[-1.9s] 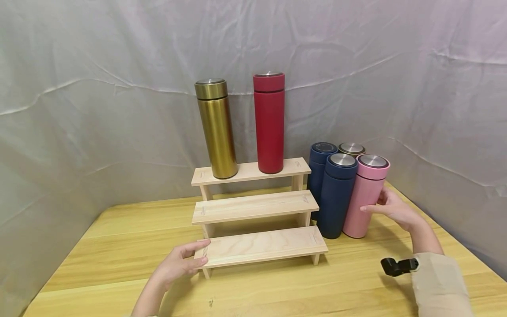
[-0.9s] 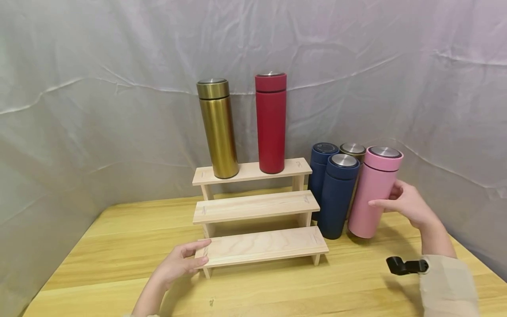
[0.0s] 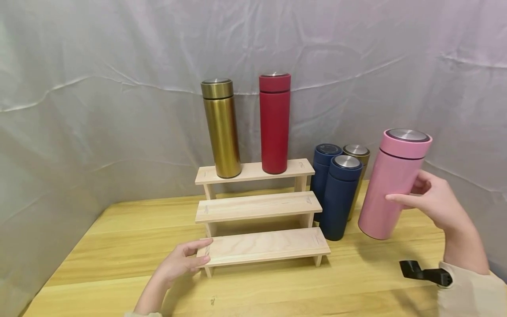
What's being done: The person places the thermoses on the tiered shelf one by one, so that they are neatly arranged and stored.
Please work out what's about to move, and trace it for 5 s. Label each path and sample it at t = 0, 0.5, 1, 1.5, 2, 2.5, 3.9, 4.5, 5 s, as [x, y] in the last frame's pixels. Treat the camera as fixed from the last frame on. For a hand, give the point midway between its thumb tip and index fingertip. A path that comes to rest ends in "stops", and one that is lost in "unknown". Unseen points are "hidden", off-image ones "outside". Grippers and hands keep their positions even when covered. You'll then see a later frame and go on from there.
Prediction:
pink thermos: [393, 185] [384, 185] [368, 182] [342, 178] [318, 173] [295, 169] [233, 166] [227, 166] [224, 166]
right hand: [393, 188] [384, 187] [367, 184] [342, 180] [318, 174] [295, 171] [233, 167] [226, 168] [225, 165]

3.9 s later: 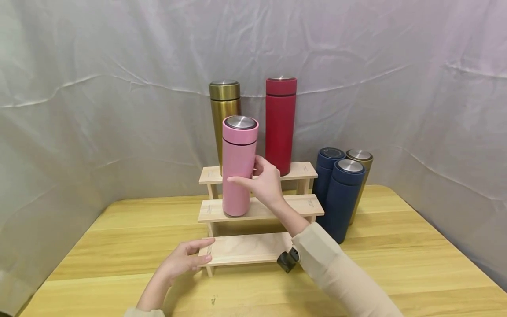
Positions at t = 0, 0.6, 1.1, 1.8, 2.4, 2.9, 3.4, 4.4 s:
pink thermos: [238, 166] [232, 166] [230, 166] stops
right hand: [238, 167] [231, 169] [230, 165] [233, 165] [242, 167] [253, 174] [264, 183] [296, 193]

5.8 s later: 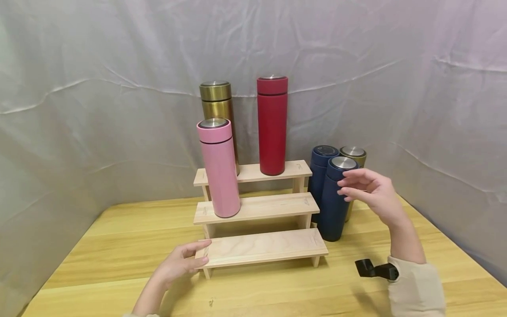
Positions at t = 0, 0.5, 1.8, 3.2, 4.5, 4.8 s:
navy thermos with silver top: [337, 200] [337, 200] [337, 200] [343, 191] [347, 164] [337, 162]
right hand: [345, 184] [362, 177] [342, 189] [344, 191] [345, 165] [335, 163]

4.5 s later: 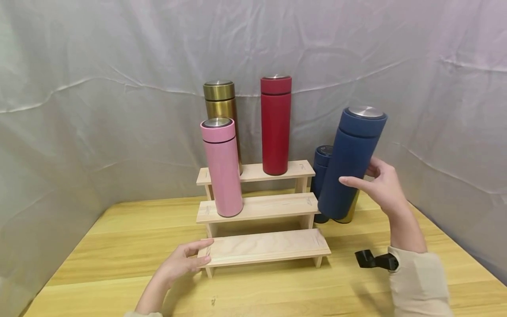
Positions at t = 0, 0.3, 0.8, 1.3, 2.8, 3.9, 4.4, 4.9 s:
navy thermos with silver top: [351, 164] [341, 162] [319, 159] [303, 160] [282, 162] stops
right hand: [348, 165] [338, 163] [317, 161] [302, 162] [284, 164] [289, 164] [306, 167] [316, 170]

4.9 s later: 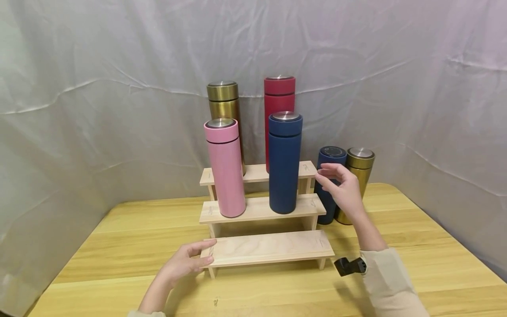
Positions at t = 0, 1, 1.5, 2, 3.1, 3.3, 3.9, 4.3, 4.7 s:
right hand: [320, 171] [338, 175] [349, 173] [368, 170] [367, 174] [362, 175] [355, 181] [355, 182] [358, 182]

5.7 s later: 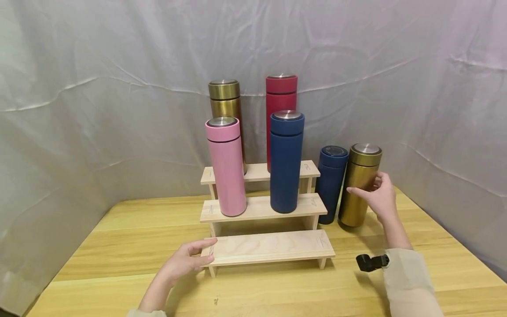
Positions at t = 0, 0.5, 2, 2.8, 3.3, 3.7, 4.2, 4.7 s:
gold thermos: [359, 186] [366, 184] [368, 198] [346, 200] [326, 201] [309, 201] [290, 202] [278, 203]
right hand: [362, 180] [369, 178] [370, 194] [348, 192] [328, 196] [312, 198] [293, 200] [281, 200]

